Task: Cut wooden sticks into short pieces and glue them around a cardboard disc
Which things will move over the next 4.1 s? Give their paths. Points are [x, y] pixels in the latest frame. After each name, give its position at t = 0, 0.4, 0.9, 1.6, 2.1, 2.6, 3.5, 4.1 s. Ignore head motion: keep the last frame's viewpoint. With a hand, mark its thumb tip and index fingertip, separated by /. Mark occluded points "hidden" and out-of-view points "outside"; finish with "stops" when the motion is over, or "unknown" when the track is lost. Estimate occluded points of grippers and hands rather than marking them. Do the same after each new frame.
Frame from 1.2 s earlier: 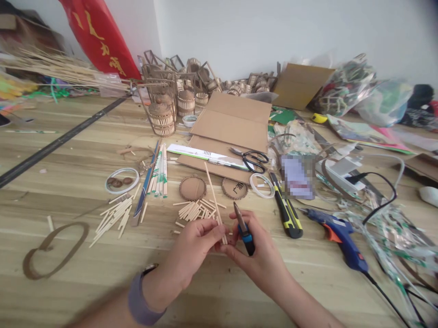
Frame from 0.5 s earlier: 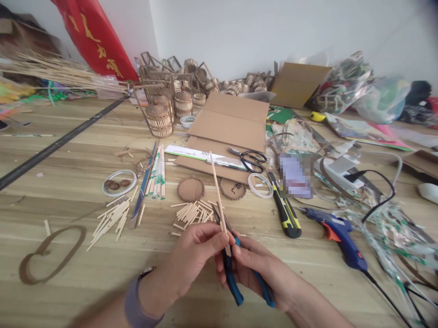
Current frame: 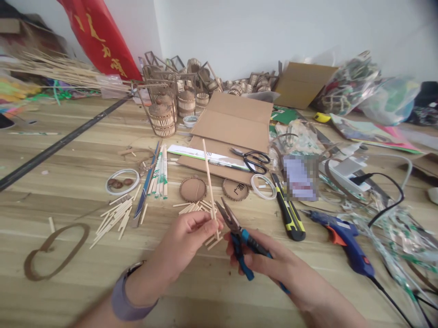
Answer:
wooden chopstick: [211, 189] [224, 207] [232, 220] [234, 224] [236, 222] [240, 220] [237, 222] [233, 198]
short wooden stick piece: [214, 227] [215, 237] [217, 250] [218, 252] [221, 245] [222, 243] [221, 240] [214, 221]
left hand: [225, 221]/[226, 233] [225, 233]/[223, 246] [230, 248]/[230, 261] [231, 251]/[234, 266] [228, 250]/[220, 281] [225, 248]/[217, 276] [227, 241]/[225, 262] [218, 220]/[221, 237]
right hand: [240, 258]/[230, 250] [243, 261]/[238, 261] [245, 271]/[239, 267] [244, 275]/[237, 268] [246, 272]/[235, 269] [244, 265]/[229, 260] [244, 270]/[233, 263] [241, 256]/[233, 246]

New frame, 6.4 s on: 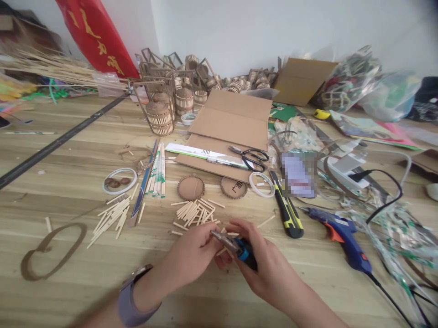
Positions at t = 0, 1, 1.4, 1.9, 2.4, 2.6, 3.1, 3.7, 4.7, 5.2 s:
blue-handled pliers: [240, 251] [235, 240] [250, 239] [245, 247] [243, 250] stops
wooden chopstick: [250, 231] [228, 215] [219, 209] [223, 216] [235, 227] stops
short wooden stick piece: hidden hidden [212, 226] [213, 229] [222, 239] [222, 239] [222, 240] [220, 237] [221, 236] hidden
left hand: [225, 240]/[226, 251] [237, 233]/[238, 241] [223, 220]/[222, 236] [224, 226]/[224, 243] [233, 240]/[231, 260] [233, 241]/[231, 261] [234, 242]/[228, 262] [229, 240]/[228, 254] stops
right hand: [241, 256]/[228, 226] [223, 248]/[229, 217] [233, 247]/[235, 249] [236, 256]/[234, 261] [231, 263]/[230, 262] [230, 266]/[229, 264] [235, 267]/[232, 265] [232, 256]/[230, 260] [237, 269]/[230, 260] [237, 265]/[233, 262]

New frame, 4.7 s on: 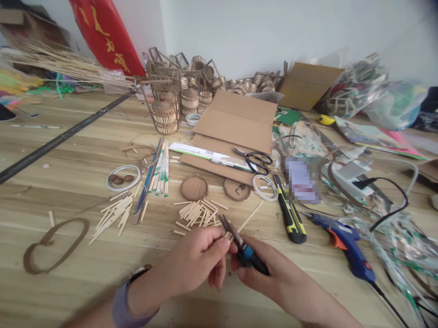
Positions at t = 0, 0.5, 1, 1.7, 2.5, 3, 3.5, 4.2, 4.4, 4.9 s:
blue-handled pliers: [246, 251] [246, 253] [252, 240] [244, 233] [253, 245] [245, 253] [255, 241] [237, 242] [251, 239] [253, 245]
wooden chopstick: [241, 229] [242, 229] [230, 201] [239, 234] [235, 248] [230, 249] [228, 229] [230, 226] [223, 221] [217, 215]
short wooden stick piece: [224, 238] hidden hidden hidden hidden hidden hidden hidden [216, 226] [208, 222]
left hand: [231, 239]/[232, 258] [233, 240]/[231, 260] [220, 217]/[216, 240] [215, 242]/[218, 250] [238, 233]/[232, 252] [242, 246]/[234, 267] [238, 232]/[233, 250] [238, 236]/[239, 243] [232, 224]/[230, 239] [225, 219]/[223, 231]
right hand: [239, 272]/[233, 263] [239, 268]/[236, 264] [240, 246]/[240, 249] [241, 234]/[241, 236] [241, 246]/[238, 249] [239, 257]/[227, 238] [236, 244]/[238, 220] [224, 251]/[232, 220] [233, 253]/[233, 237] [241, 251]/[241, 258]

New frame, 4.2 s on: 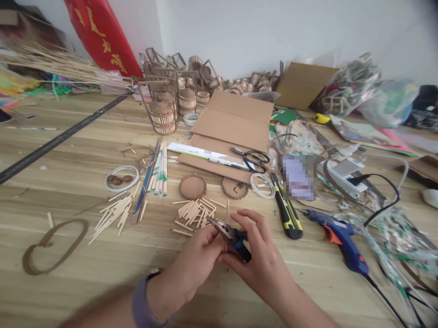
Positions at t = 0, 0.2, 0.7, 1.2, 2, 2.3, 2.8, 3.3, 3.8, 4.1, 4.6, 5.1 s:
blue-handled pliers: [235, 239] [249, 235] [251, 241] [246, 246] [246, 248] [246, 249] [246, 246] [246, 246] [246, 249] [248, 251] [273, 218] [240, 233]
wooden chopstick: [228, 223] [221, 218] [215, 213] [229, 231] [235, 233] [237, 234] [235, 233] [236, 233] [236, 234] [237, 236] [229, 225] [229, 236]
short wooden stick piece: hidden [214, 224] [207, 220] [220, 235] [224, 238] [224, 238] [223, 235] [224, 235] [225, 235] hidden hidden hidden
left hand: [236, 233]/[237, 240] [230, 221]/[228, 236] [223, 216]/[221, 228] [237, 236]/[233, 253] [239, 240]/[232, 260] [237, 241]/[232, 263] [233, 235]/[229, 255] [235, 233]/[234, 255] [237, 233]/[236, 255] [234, 237]/[233, 259] [225, 230]/[221, 249] [216, 243]/[225, 251]
right hand: [222, 248]/[230, 218] [231, 249]/[231, 234] [238, 247]/[239, 254] [234, 255]/[230, 257] [231, 270]/[238, 263] [235, 264]/[235, 261] [234, 256]/[232, 255] [234, 257]/[232, 256] [237, 260]/[237, 258] [235, 258]/[238, 260] [260, 219]/[258, 210] [239, 235]/[239, 236]

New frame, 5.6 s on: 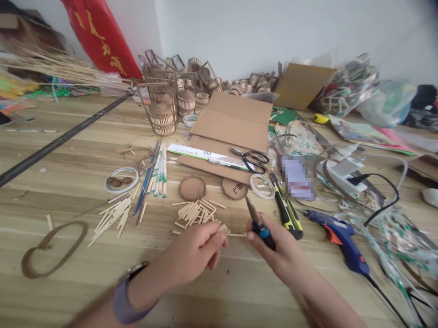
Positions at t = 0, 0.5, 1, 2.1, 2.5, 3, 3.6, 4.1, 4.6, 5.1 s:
blue-handled pliers: [261, 230] [241, 240] [246, 238] [252, 228] [257, 228] [255, 229] [284, 223] [309, 215] [268, 232] [244, 258]
wooden chopstick: [222, 232] [227, 248] [225, 249] hidden hidden hidden hidden hidden hidden hidden
short wooden stick piece: hidden hidden [221, 244] [189, 203] [180, 191] hidden hidden hidden hidden hidden
green-printed chopstick wrapper: hidden hidden hidden hidden hidden [159, 167] [253, 199] [264, 232] [247, 238] [241, 289]
wooden chopstick: hidden hidden hidden hidden hidden hidden [253, 197] [262, 232] [255, 225] [229, 260]
wooden chopstick: hidden hidden hidden hidden hidden hidden [254, 200] [263, 234] [256, 228] [231, 260]
left hand: [229, 234]/[224, 252] [242, 242]/[233, 259] [241, 238]/[234, 259] [197, 201]/[204, 199] [183, 190]/[185, 204] [167, 185]/[161, 190] [224, 223]/[220, 239] [230, 254]/[234, 271] [234, 253]/[232, 271] [221, 215]/[226, 234]
right hand: [245, 231]/[249, 240] [237, 246]/[235, 241] [233, 246]/[233, 238] [242, 230]/[240, 227] [245, 228]/[242, 226] [243, 230]/[239, 228] [270, 211]/[265, 212] [295, 199]/[289, 204] [255, 217]/[253, 237] [221, 256]/[236, 275]

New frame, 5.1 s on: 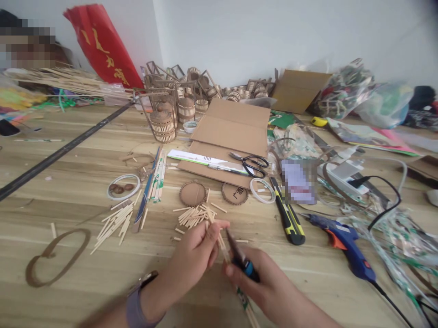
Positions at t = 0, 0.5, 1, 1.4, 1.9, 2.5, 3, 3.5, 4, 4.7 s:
blue-handled pliers: [244, 264] [275, 252] outside [325, 209] [244, 247] [264, 236] [259, 238] [245, 245] [250, 243] [238, 245]
short wooden stick piece: hidden hidden hidden hidden hidden hidden [234, 257] [221, 243] [212, 228] [215, 232]
green-printed chopstick wrapper: [242, 297] [252, 245] hidden hidden hidden hidden hidden hidden hidden hidden
wooden chopstick: [229, 267] [204, 218] [208, 221] [218, 236] [220, 229] [252, 222] [248, 222] [218, 207] [203, 190] [210, 190]
wooden chopstick: [231, 267] [203, 220] [208, 224] [220, 239] [225, 249] [230, 250] [230, 250] [230, 250] [230, 250] hidden
left hand: [221, 221]/[226, 239] [177, 190]/[183, 202] [186, 193]/[188, 204] [202, 203]/[203, 215] [205, 207]/[212, 212] [198, 207]/[203, 219] [247, 257]/[247, 271] [234, 232]/[234, 243] [224, 225]/[223, 234] [225, 225]/[225, 234]
right hand: [222, 263]/[237, 282] [261, 251]/[267, 266] [423, 216]/[420, 228] [308, 207]/[315, 216] [234, 246]/[242, 257] [242, 230]/[249, 239] [235, 237]/[242, 237] [222, 254]/[226, 234] [226, 253]/[234, 246] [233, 266]/[229, 258]

